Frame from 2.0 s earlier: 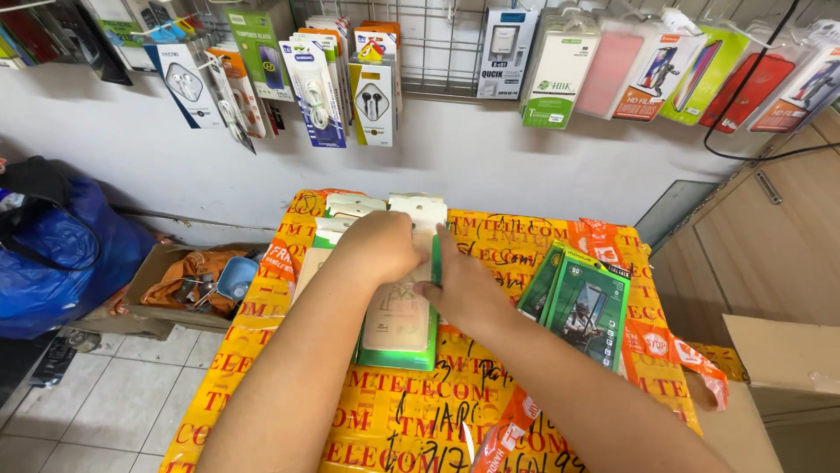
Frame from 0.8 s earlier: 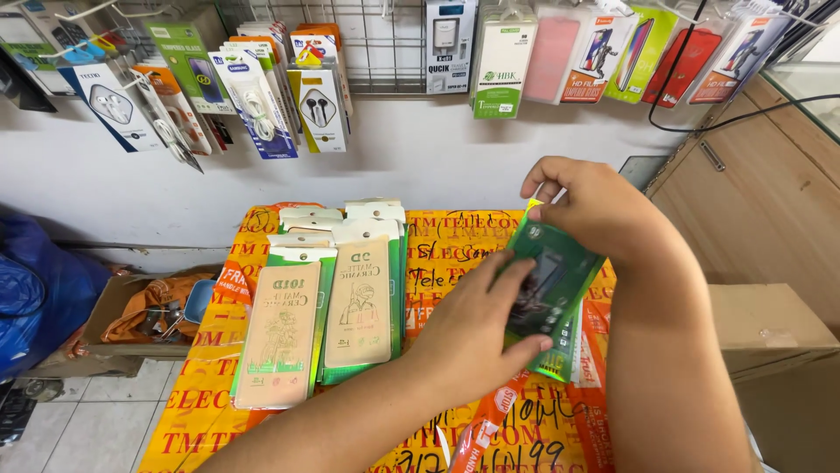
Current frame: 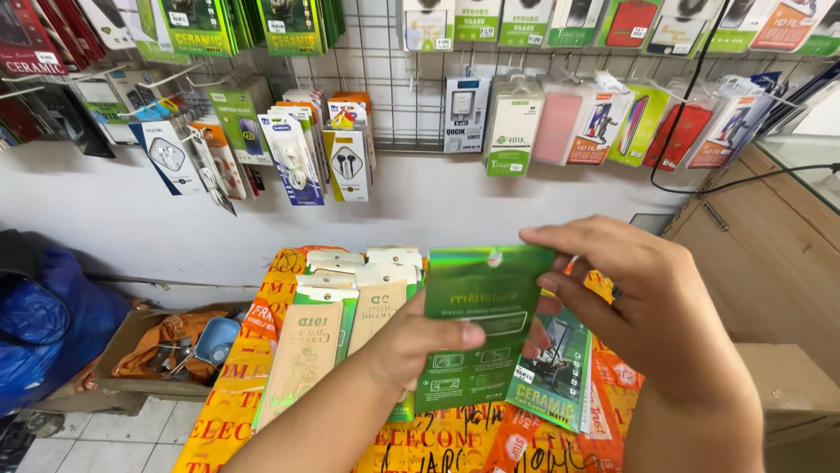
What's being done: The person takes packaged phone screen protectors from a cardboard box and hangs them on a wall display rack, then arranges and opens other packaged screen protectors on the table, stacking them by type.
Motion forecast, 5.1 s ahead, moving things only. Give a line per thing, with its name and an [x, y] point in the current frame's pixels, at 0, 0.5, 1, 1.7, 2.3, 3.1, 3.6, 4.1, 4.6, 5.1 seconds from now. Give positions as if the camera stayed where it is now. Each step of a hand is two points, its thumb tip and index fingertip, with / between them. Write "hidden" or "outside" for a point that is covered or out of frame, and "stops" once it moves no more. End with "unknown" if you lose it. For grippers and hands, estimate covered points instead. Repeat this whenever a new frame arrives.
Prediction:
green ceramic screen protector sleeve: [479, 328] [527, 332] [524, 345] [510, 331] [437, 317] [384, 344] [377, 358] [389, 292] stops
green ceramic screen protector sleeve: [554, 368] [554, 368] [554, 368] [554, 368] [554, 368] [554, 368] [554, 368] [540, 350] [555, 332] [535, 306]
9D screen protector with green and pink stickers: hidden [535, 353] [594, 324] [640, 302] [451, 314] [388, 345] [381, 357] [384, 338] stops
left hand: [472, 334]/[529, 274] [507, 423]/[549, 292] [509, 434]/[549, 302] [492, 409]/[531, 302] [440, 271]/[504, 272] [387, 294]/[373, 254] [380, 319]/[377, 286] [493, 464]/[508, 399] [517, 441]/[533, 354] [534, 352]/[504, 243]
right hand: [546, 288]/[531, 236] [616, 280]/[633, 279] [556, 391]/[548, 365] [755, 266]/[742, 272] [504, 238]/[508, 237] [410, 313]/[417, 291] [397, 327]/[427, 267] [540, 337]/[543, 290] [546, 292]/[556, 262] [529, 274]/[522, 254]

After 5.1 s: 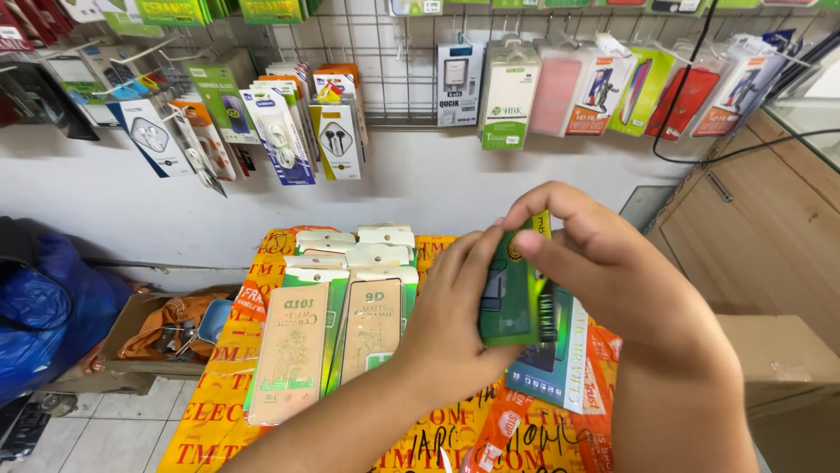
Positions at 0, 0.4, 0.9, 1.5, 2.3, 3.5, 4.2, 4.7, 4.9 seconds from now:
green ceramic screen protector sleeve: [517, 286] [452, 324] [495, 331] [486, 332] [401, 267] [373, 286] stops
teal Mobius screen protector sleeve: [551, 357] [551, 357] [551, 357] [551, 357] [551, 357] [551, 357] [528, 318] [420, 309] [440, 311]
9D matte ceramic screen protector: hidden hidden [504, 335] [504, 342] [420, 286] [368, 325] stops
left hand: [529, 334]/[497, 218] [497, 344]/[530, 277] [485, 417]/[518, 322] [486, 413]/[525, 312] [445, 270]/[462, 242] [447, 350]/[439, 308] [538, 429]/[540, 353] [494, 337]/[518, 258] [482, 313]/[532, 271]
right hand: [524, 251]/[516, 231] [533, 279]/[531, 214] [580, 310]/[622, 287] [532, 348]/[524, 332] [461, 200]/[466, 191] [489, 303]/[494, 267] [528, 272]/[529, 252] [541, 278]/[528, 228] [541, 269]/[528, 227]

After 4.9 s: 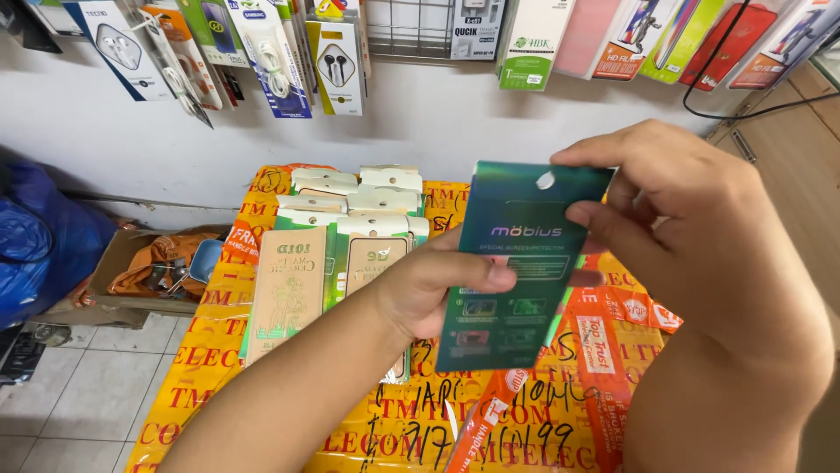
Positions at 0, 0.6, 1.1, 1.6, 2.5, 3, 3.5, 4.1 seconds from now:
teal Mobius screen protector sleeve: [520, 265] [549, 268] [546, 267] [522, 248] [391, 252] [352, 300] [333, 269] [333, 269]
green ceramic screen protector sleeve: [558, 315] [558, 315] [558, 315] [558, 315] [558, 315] [558, 315] [540, 280] [544, 228]
9D screen protector with white label: hidden [552, 279] [615, 265] [709, 243] [422, 259] [364, 303] [360, 263] [360, 263]
left hand: [512, 266]/[568, 218] [529, 376]/[570, 248] [534, 369]/[564, 248] [505, 326]/[545, 229] [432, 236]/[427, 174] [350, 265]/[330, 234] [500, 399]/[507, 319] [552, 314]/[497, 195]
right hand: [581, 216]/[573, 163] [631, 185]/[657, 163] [585, 288]/[569, 278] [616, 200]/[606, 189] [450, 199]/[450, 170] [379, 250]/[387, 218] [532, 265]/[556, 210] [526, 212]/[526, 172]

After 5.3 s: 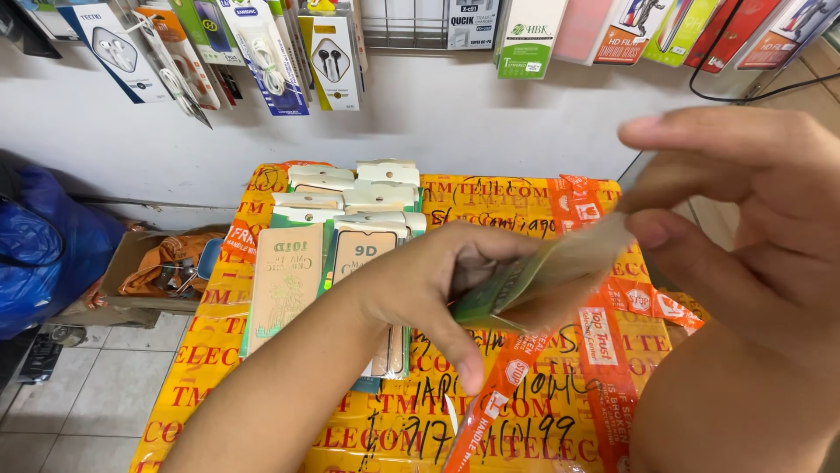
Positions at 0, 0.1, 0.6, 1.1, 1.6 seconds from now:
green ceramic screen protector sleeve: [538, 279] [542, 283] [530, 267] [476, 266] [465, 248]
9D screen protector with green and pink stickers: hidden [552, 295] [542, 283] [721, 295] [509, 227]
left hand: [470, 385]/[557, 275] [465, 392]/[558, 281] [464, 372]/[548, 269] [462, 270]/[537, 234] [514, 227]/[532, 175]
right hand: [633, 232]/[655, 137] [647, 240]/[678, 151] [569, 308]/[558, 283] [673, 155]/[691, 144] [542, 138]/[565, 121]

